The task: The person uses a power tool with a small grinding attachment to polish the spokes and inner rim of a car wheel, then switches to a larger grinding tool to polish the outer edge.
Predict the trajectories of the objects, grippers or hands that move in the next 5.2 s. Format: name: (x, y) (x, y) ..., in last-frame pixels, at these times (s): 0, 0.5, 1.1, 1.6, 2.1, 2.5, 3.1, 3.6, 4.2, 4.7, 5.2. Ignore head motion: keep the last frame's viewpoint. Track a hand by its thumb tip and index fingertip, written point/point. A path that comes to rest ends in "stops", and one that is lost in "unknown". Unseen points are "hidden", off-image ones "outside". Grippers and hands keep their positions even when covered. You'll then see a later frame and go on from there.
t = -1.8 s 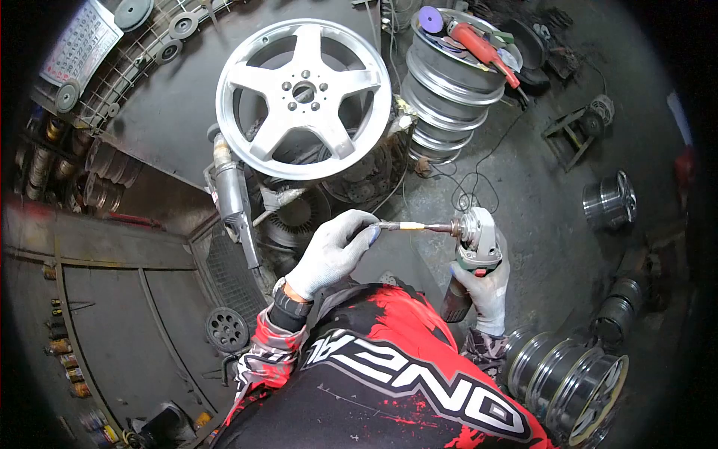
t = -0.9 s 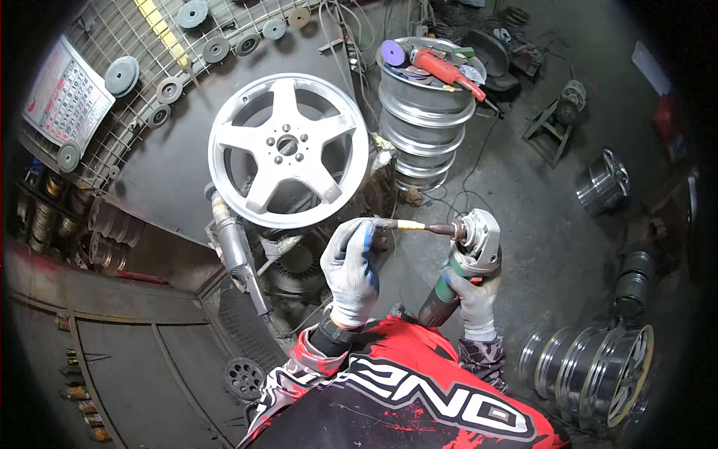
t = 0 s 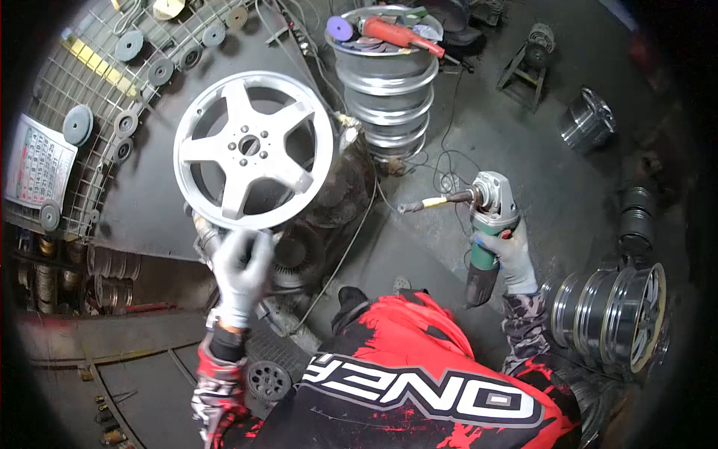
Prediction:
green angle grinder with long thin sanding attachment: (491, 222) (483, 212) (474, 211) (465, 208) (444, 206) (408, 186) (344, 199) (263, 204) (230, 199) (233, 182) (231, 185)
left hand: (264, 233)/(264, 238) (392, 204)/(382, 165) (380, 199)/(377, 181) (356, 179)/(359, 196) (301, 185)/(320, 182) (428, 267)/(406, 235) (366, 277)/(342, 236) (241, 209)/(253, 194) (221, 196)/(239, 189) (221, 183)/(235, 175) (214, 181)/(233, 178)
right hand: (477, 237)/(484, 203) (472, 224)/(474, 208) (459, 226)/(469, 200) (446, 223)/(457, 188) (428, 221)/(436, 191) (403, 202)/(402, 162) (350, 207)/(318, 206) (260, 200)/(278, 172) (215, 198)/(239, 185) (226, 181)/(247, 170) (219, 186)/(253, 169)

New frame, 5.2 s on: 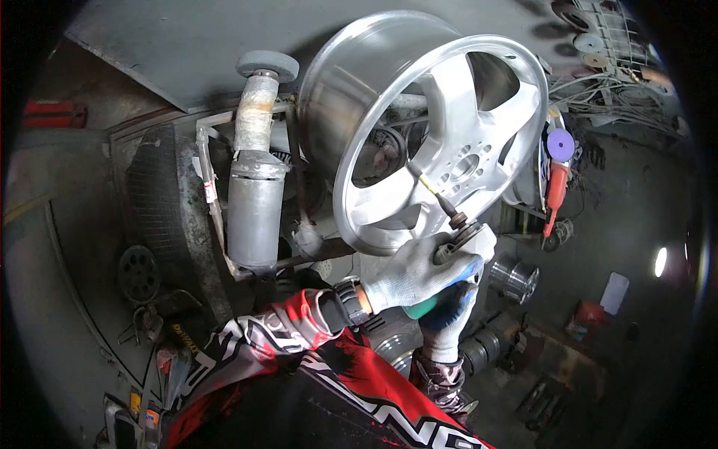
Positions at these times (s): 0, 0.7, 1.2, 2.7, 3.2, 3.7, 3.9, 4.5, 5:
green angle grinder with long thin sanding attachment: (458, 264) (456, 265) (440, 276) (417, 293) (435, 280) (420, 291) (445, 275) (428, 284) (431, 283)
left hand: (470, 263)/(459, 245) (464, 267)/(456, 244) (444, 280)/(436, 250) (416, 295)/(412, 262) (433, 285)/(431, 259) (420, 293)/(415, 262) (450, 275)/(442, 260) (422, 281)/(420, 252) (431, 279)/(426, 250)
right hand: (472, 287)/(467, 246) (473, 289)/(462, 250) (448, 300)/(454, 257) (421, 318)/(434, 267) (436, 300)/(451, 261) (425, 316)/(435, 266) (449, 296)/(458, 257) (432, 309)/(443, 259) (431, 303)/(447, 258)

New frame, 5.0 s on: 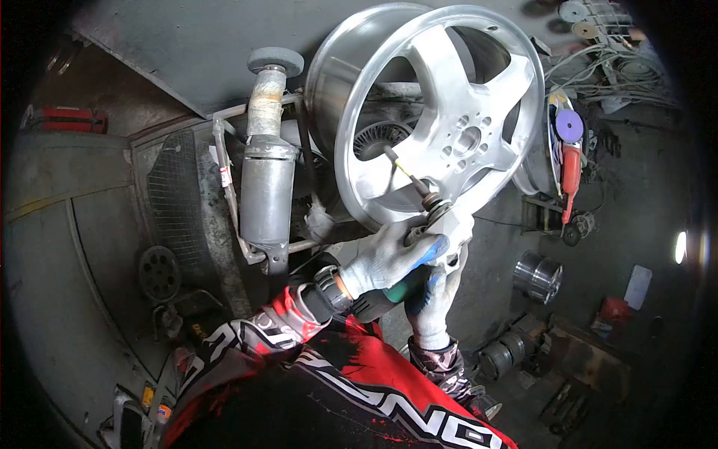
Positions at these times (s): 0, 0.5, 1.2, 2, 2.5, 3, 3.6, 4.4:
green angle grinder with long thin sanding attachment: (438, 250) (437, 248) (439, 244) (425, 256) (426, 254) (411, 278) (446, 253) (460, 239)
left hand: (436, 244)/(431, 220) (431, 251)/(427, 220) (436, 249)/(437, 228) (424, 250)/(421, 228) (420, 254)/(426, 233) (416, 275)/(410, 258) (462, 247)/(453, 238) (459, 243)/(470, 229)
right hand: (437, 268)/(455, 228) (440, 268)/(452, 224) (445, 263)/(459, 224) (429, 277)/(446, 231) (422, 272)/(447, 236) (414, 301)/(427, 255) (453, 270)/(456, 234) (484, 254)/(466, 217)

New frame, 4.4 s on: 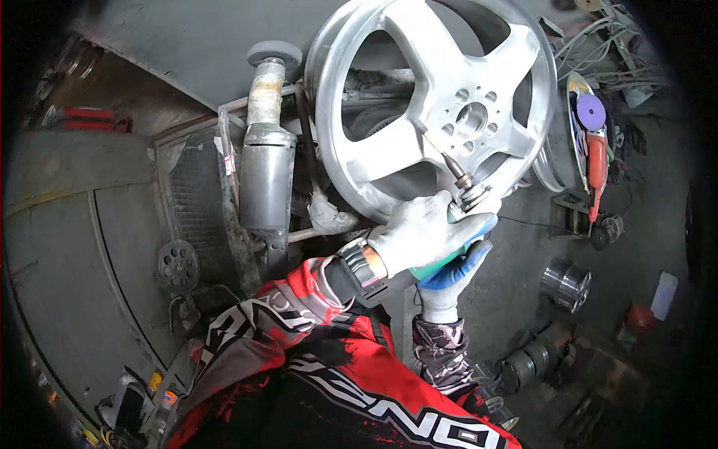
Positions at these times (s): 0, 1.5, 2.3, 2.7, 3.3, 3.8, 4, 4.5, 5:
green angle grinder with long thin sanding attachment: (463, 227) (461, 226) (441, 240) (423, 243) (439, 238) (444, 236) (427, 252) (417, 254) (424, 248)
left hand: (462, 232)/(476, 216) (467, 226)/(474, 210) (436, 239)/(447, 222) (425, 244)/(435, 219) (438, 237)/(430, 223) (443, 242)/(441, 222) (424, 244)/(423, 232) (411, 245)/(412, 229) (414, 242)/(415, 218)
right hand: (491, 244)/(472, 202) (490, 231)/(465, 197) (470, 244)/(444, 208) (455, 247)/(425, 215) (455, 255)/(445, 221) (460, 254)/(460, 220) (436, 272)/(445, 231) (418, 269)/(438, 228) (423, 265)/(444, 225)

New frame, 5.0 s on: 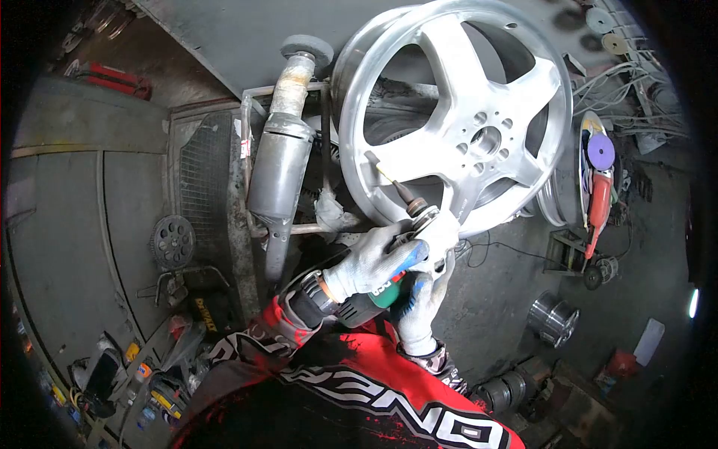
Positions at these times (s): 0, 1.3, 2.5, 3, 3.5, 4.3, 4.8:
green angle grinder with long thin sanding attachment: (424, 256) (440, 252) (438, 248) (424, 253) (462, 234) (451, 233) (455, 223)
left hand: (416, 249)/(420, 226) (427, 256)/(437, 229) (425, 242)/(431, 212) (409, 239)/(426, 221) (457, 223)/(469, 210) (436, 220)/(452, 205) (440, 209)/(451, 199)
right hand: (421, 271)/(445, 238) (444, 271)/(464, 236) (426, 266)/(464, 231) (413, 272)/(455, 236) (448, 247)/(488, 223) (436, 249)/(477, 219) (447, 239)/(480, 211)

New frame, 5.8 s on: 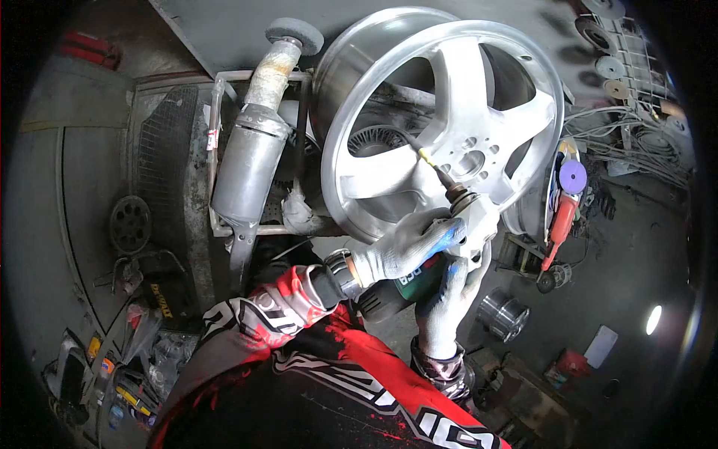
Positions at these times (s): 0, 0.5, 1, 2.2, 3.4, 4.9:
green angle grinder with long thin sanding attachment: (460, 241) (432, 253) (424, 260) (448, 246) (425, 259) (439, 266)
left hand: (453, 224)/(454, 221) (421, 239)/(428, 223) (411, 242)/(423, 233) (437, 227)/(448, 222) (413, 246)/(420, 229) (442, 267)/(448, 237)
right hand: (451, 256)/(481, 230) (429, 274)/(457, 238) (416, 279)/(453, 245) (434, 262)/(472, 236) (411, 275)/(455, 245) (431, 277)/(462, 250)

